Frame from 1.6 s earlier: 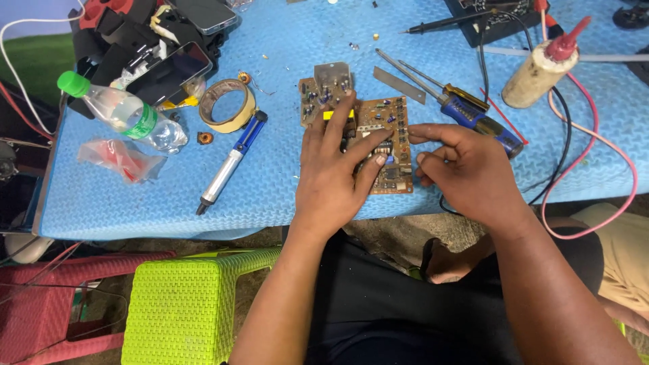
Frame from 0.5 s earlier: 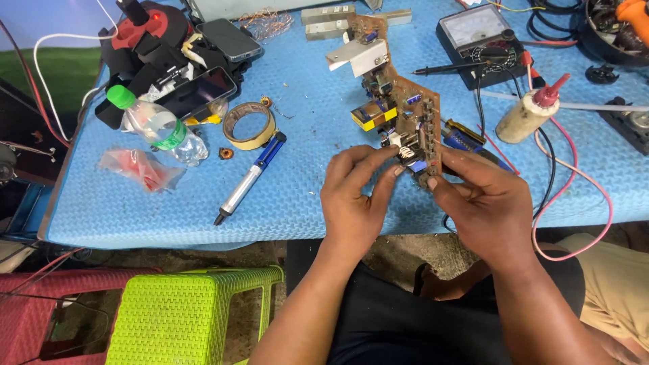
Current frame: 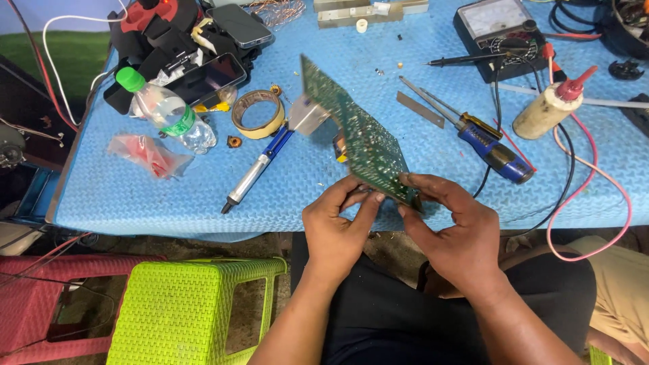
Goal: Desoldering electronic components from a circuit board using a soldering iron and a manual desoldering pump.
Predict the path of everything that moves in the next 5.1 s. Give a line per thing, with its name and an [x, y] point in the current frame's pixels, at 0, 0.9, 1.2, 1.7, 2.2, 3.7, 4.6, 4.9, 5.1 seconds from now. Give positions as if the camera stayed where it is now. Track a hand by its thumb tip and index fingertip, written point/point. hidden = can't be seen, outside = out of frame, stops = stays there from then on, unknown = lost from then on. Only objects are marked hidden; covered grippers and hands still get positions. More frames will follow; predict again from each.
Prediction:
green and brown circuit board: [363, 137] [364, 152] [366, 154] [369, 159] [362, 165] [365, 155] [371, 155] stops
orange-handled soldering iron: outside outside outside outside outside hidden [475, 251] [466, 250] [460, 250]
left hand: [376, 198]/[369, 178] [381, 188]/[364, 188] [375, 188]/[356, 175] [386, 197]/[351, 173] [379, 207]/[341, 172] [370, 194]/[353, 172] [376, 194]/[360, 169] stops
right hand: [406, 214]/[413, 180] [412, 203]/[407, 203] [409, 211]/[406, 205] outside outside unknown

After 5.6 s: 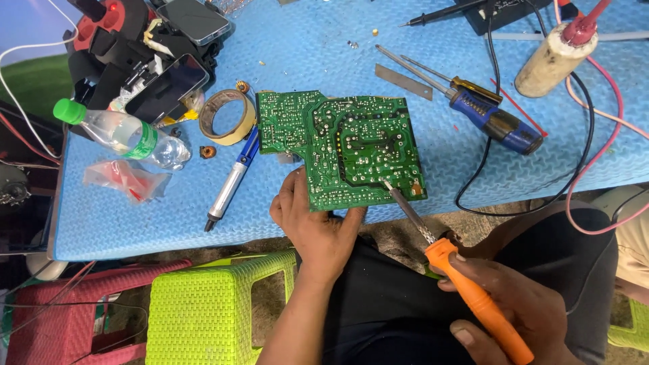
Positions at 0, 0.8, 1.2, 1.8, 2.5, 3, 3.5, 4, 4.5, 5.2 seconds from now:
orange-handled soldering iron: [444, 255] [506, 237] [489, 242] [474, 247] [456, 248] [451, 253] stops
blue and silver desoldering pump: [234, 175] [234, 175] [234, 175] [234, 175] [234, 175] [234, 175] [234, 175] [236, 175] [199, 189] [202, 222]
left hand: [361, 192]/[338, 173] [353, 204]/[353, 196] [337, 197]/[253, 130] [369, 214]/[307, 150] [365, 213]/[312, 157] [362, 218]/[313, 156] [364, 227]/[301, 163] [239, 193]/[221, 172] [198, 215]/[190, 205] [189, 229]/[200, 213]
right hand: [457, 318]/[459, 261] [524, 288]/[524, 229] [512, 291]/[505, 237] [499, 291]/[494, 238] [479, 291]/[480, 238] [472, 294]/[475, 246] [463, 300]/[471, 258] [466, 297]/[471, 252] stops

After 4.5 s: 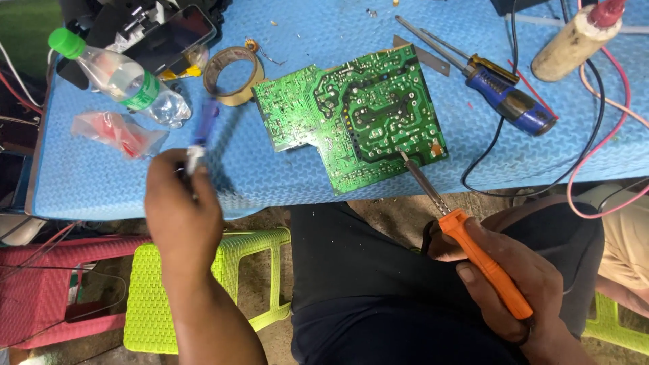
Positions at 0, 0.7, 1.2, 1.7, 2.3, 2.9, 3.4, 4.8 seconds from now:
blue and silver desoldering pump: [198, 150] [203, 180] [263, 168] [225, 199] [218, 192] [296, 172] [329, 164] [328, 165]
left hand: [199, 172]/[191, 162] [197, 178]/[207, 164] [264, 167]/[281, 148] [161, 197]/[241, 227] [180, 176]/[223, 188] [324, 163]/[299, 131] [376, 186]/[330, 106] [377, 187]/[331, 106]
right hand: [466, 268]/[471, 227] [467, 270]/[474, 229] [467, 268]/[474, 225] [464, 271]/[471, 225] [468, 268]/[476, 223] [468, 271]/[476, 228] [465, 280]/[476, 231] [492, 274]/[484, 228]

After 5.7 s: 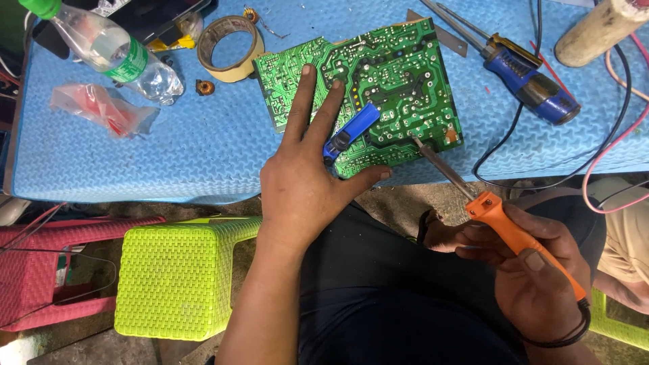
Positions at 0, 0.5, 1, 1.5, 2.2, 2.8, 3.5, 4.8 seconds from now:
green and brown circuit board: [365, 94] [364, 95] [364, 94] [363, 96] [364, 95] [364, 95] [366, 96] [380, 93]
orange-handled soldering iron: [486, 208] [471, 217] [479, 214] [470, 219] [465, 221] [451, 224] [462, 220] [462, 220]
blue and silver desoldering pump: [336, 146] [335, 147] [335, 146] [335, 147] [335, 147] [335, 147] [331, 147] [339, 74]
left hand: [389, 172]/[341, 81] [387, 175]/[340, 82] [388, 173]/[341, 83] [387, 174]/[340, 82] [387, 175]/[340, 83] [389, 174]/[341, 84] [386, 168]/[331, 75] [349, 77]/[354, 39]
right hand: [527, 257]/[512, 214] [497, 266]/[496, 224] [513, 262]/[510, 223] [493, 268]/[498, 228] [484, 274]/[489, 234] [454, 279]/[473, 242] [480, 273]/[487, 235] [476, 272]/[484, 236]

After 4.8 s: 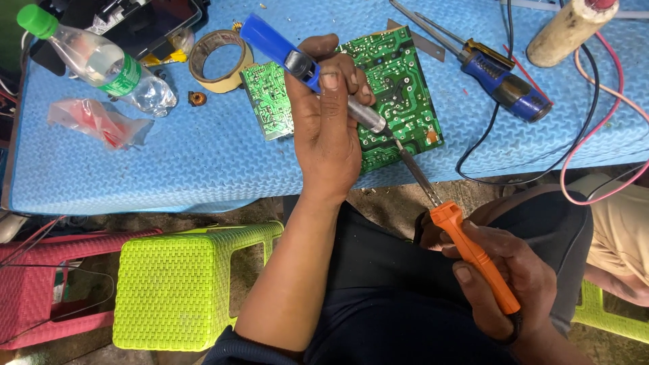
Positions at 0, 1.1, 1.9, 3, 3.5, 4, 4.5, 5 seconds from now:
orange-handled soldering iron: [447, 216] [489, 208] [469, 215] [479, 218] [467, 208] [466, 208] stops
blue and silver desoldering pump: [319, 81] [318, 77] [215, 134] [261, 139] [257, 143] stops
left hand: [328, 84]/[332, 48] [336, 81]/[338, 45] [173, 105]/[211, 71] [298, 133]/[268, 85] [302, 137]/[272, 93] stops
right hand: [462, 266]/[468, 230] [507, 266]/[514, 223] [495, 266]/[497, 224] [515, 270]/[508, 232] [515, 249]/[499, 217] [513, 248]/[496, 217] [500, 255]/[487, 218] [501, 254]/[493, 221]

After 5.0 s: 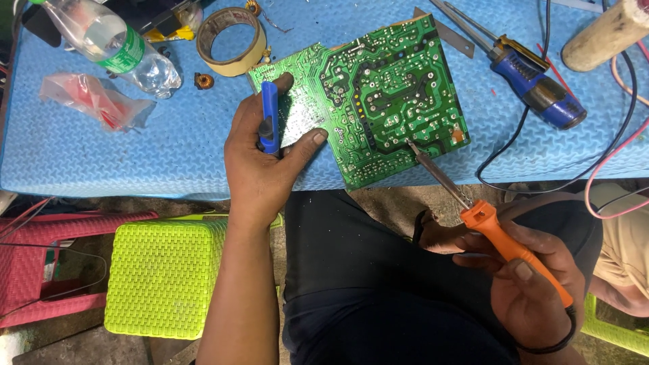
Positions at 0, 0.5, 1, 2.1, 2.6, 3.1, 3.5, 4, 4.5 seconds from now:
orange-handled soldering iron: [481, 217] [475, 222] [468, 224] [468, 226] [466, 226] [465, 226] [465, 227] [471, 224] [471, 221]
right hand: [521, 266]/[513, 230] [506, 272]/[504, 237] [507, 280]/[491, 239] [495, 275]/[494, 246] [494, 276]/[491, 247] [487, 276]/[490, 244] [489, 279]/[492, 246] [504, 274]/[504, 242] [500, 271]/[502, 238]

